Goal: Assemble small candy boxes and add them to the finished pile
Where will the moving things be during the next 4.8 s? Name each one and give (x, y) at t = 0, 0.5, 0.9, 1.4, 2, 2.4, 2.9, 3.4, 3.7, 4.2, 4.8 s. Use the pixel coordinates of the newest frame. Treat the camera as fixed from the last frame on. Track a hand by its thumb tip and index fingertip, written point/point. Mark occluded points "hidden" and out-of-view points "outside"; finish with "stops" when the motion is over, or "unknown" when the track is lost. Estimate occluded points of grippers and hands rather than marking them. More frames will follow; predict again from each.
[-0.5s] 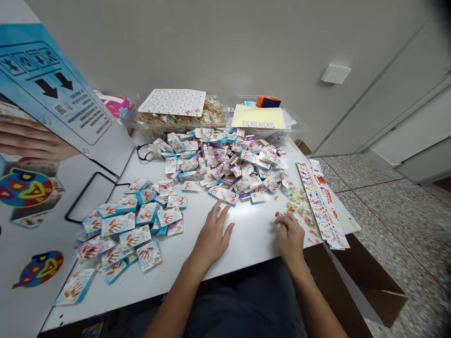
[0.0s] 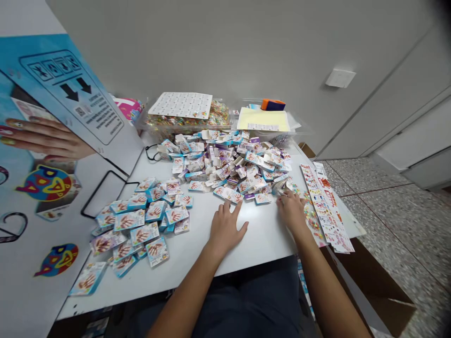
small nail sticker sheet: (273, 220) (264, 222) (256, 224) (235, 232) hidden hidden hidden hidden hidden hidden hidden
small blue and white candy box: (228, 194) (224, 194) (222, 212) (224, 251) (228, 243) (230, 247) (232, 263) (229, 262) (226, 257) (232, 254) (232, 255)
left hand: (245, 221)/(241, 200) (248, 212)/(239, 194) (225, 217)/(218, 213) (238, 258)/(225, 233) (239, 249)/(238, 240) (243, 250)/(243, 243) (237, 248)/(239, 256) (232, 241)/(234, 244) (213, 232)/(229, 242) (224, 234)/(231, 238) (232, 240)/(231, 244)
right hand: (280, 200)/(278, 201) (271, 213)/(271, 212) (257, 232)/(252, 227) (238, 230)/(240, 224) (237, 240)/(230, 243) (236, 249)/(233, 254) (239, 259)/(234, 248) (234, 254)/(232, 251) (232, 252)/(224, 246) (234, 242)/(240, 243) (236, 247)/(238, 249)

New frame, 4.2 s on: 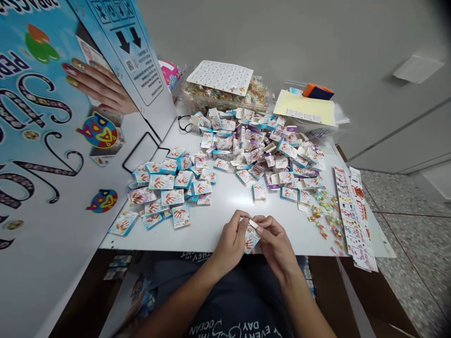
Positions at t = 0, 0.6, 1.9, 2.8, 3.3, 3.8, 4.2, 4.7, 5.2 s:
small blue and white candy box: (251, 238) (250, 239) (247, 239) (176, 184) (163, 181) hidden hidden hidden hidden
small nail sticker sheet: hidden hidden hidden hidden (363, 195) (368, 196) (317, 247) (259, 247) (262, 234)
left hand: (249, 217)/(252, 222) (256, 225)/(253, 228) (254, 217)/(261, 224) (183, 180)/(174, 173) unknown
right hand: (258, 227)/(261, 230) (259, 232)/(260, 235) (257, 240)/(257, 232) (289, 230)/(290, 222) (365, 191)/(363, 195) (377, 192)/(371, 197) (343, 250)/(344, 242) (262, 261)/(260, 253) (273, 240)/(256, 234)

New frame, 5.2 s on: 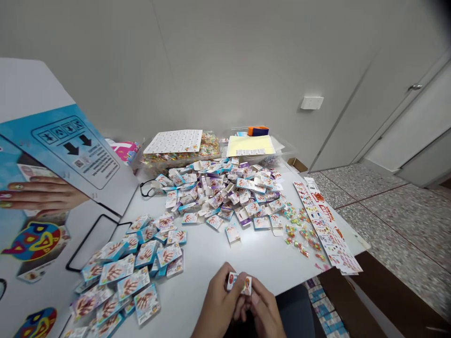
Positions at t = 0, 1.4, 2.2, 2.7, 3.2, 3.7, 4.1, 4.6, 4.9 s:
small nail sticker sheet: (239, 284) hidden (251, 272) (251, 267) (248, 264) hidden hidden hidden hidden
small blue and white candy box: (233, 235) (231, 255) (226, 282) (238, 272) (241, 286) (235, 283) (234, 294) (235, 290) (242, 285)
small blue and white candy box: (216, 223) (199, 266) stops
left hand: (246, 272)/(241, 284) (235, 262)/(236, 246) (237, 282)/(227, 256) (243, 274)/(239, 259) (255, 294)/(247, 282) (227, 266)/(238, 267) (229, 267)/(234, 272) (224, 264)/(235, 269) (235, 270)/(240, 268)
right hand: (248, 287)/(235, 286) (290, 228)/(290, 232) (242, 272)/(248, 259) (249, 269)/(251, 253) (244, 269)/(242, 252) (241, 285)/(231, 269) (239, 284)/(230, 278) (243, 283)/(232, 276) (241, 277)/(241, 276)

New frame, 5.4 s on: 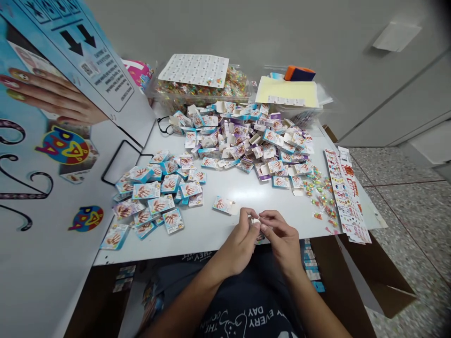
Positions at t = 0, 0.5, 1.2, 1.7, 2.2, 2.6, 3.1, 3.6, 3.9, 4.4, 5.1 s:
small blue and white candy box: (258, 230) (215, 209) (211, 190) stops
small blue and white candy box: (224, 206) (224, 206) (228, 207) (244, 215) (239, 216) (237, 216) (234, 216) (234, 216) (234, 216) (235, 212) (241, 211)
small nail sticker sheet: hidden hidden hidden hidden (342, 183) (358, 204) (267, 212) (264, 224) (265, 224) (267, 214) (269, 201)
left hand: (258, 220)/(258, 221) (222, 205)/(219, 201) (229, 214)/(231, 194) (242, 222)/(245, 208) (244, 218)/(237, 203) (264, 235)/(254, 212) (260, 201)/(270, 213) (265, 214)/(264, 217) (266, 220)/(265, 216) (243, 216)/(232, 200) (252, 212)/(245, 207)
right hand: (261, 225)/(261, 222) (270, 220)/(267, 215) (238, 212)/(230, 201) (326, 195)/(325, 189) (340, 183)/(339, 181) (356, 202)/(352, 200) (261, 255)/(257, 232) (268, 227)/(262, 219) (275, 228)/(269, 220) (311, 196)/(308, 190) (268, 208)/(265, 208)

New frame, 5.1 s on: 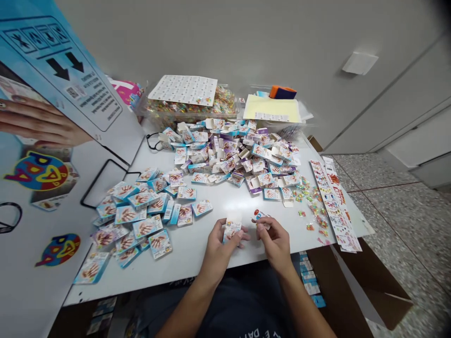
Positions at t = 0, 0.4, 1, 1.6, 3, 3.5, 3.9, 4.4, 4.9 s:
small blue and white candy box: (232, 230) (227, 229) (230, 243) (235, 237) (244, 250) (238, 244) (239, 244) (229, 253) (226, 251)
small nail sticker sheet: (260, 217) (243, 246) (254, 249) (258, 247) hidden hidden hidden hidden hidden
left hand: (243, 229)/(236, 224) (240, 229)/(236, 222) (246, 240)/(240, 237) (244, 238)/(240, 231) (255, 252)/(251, 246) (245, 242)/(246, 242) (246, 248)/(247, 242) (229, 231)/(237, 238) (228, 236)/(232, 231)
right hand: (259, 224)/(256, 224) (240, 255)/(236, 247) (258, 255)/(262, 257) (257, 241)/(258, 235) (255, 252)/(245, 242) (252, 246)/(247, 235) (248, 237)/(248, 239) (233, 249)/(228, 247) (235, 258)/(228, 245)

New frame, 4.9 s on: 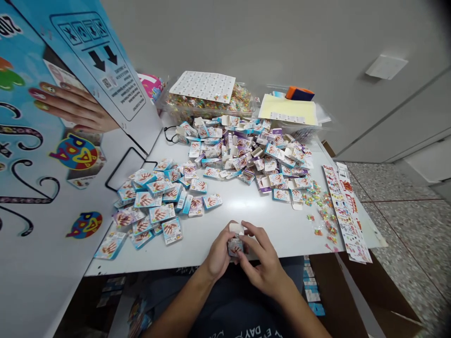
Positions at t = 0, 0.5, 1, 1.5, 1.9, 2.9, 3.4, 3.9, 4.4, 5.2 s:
small blue and white candy box: (236, 243) (237, 245) (245, 250) (249, 249) (245, 248) (230, 253) (222, 254) (224, 253) (235, 242) (239, 252)
left hand: (237, 230)/(240, 226) (233, 222)/(242, 234) (245, 232)/(246, 239) (253, 237)/(251, 238) (252, 237)/(250, 239) (211, 241)/(230, 244) (203, 237)/(214, 243) (208, 232)/(221, 244) (241, 250)/(242, 226) (250, 266)/(251, 236)
right hand: (244, 252)/(238, 238) (243, 244)/(237, 237) (247, 238)/(250, 242) (254, 238)/(258, 243) (252, 240)/(253, 240) (241, 242)/(241, 246) (239, 246)/(239, 247) (237, 253)/(236, 254) (245, 237)/(250, 240) (252, 241)/(254, 260)

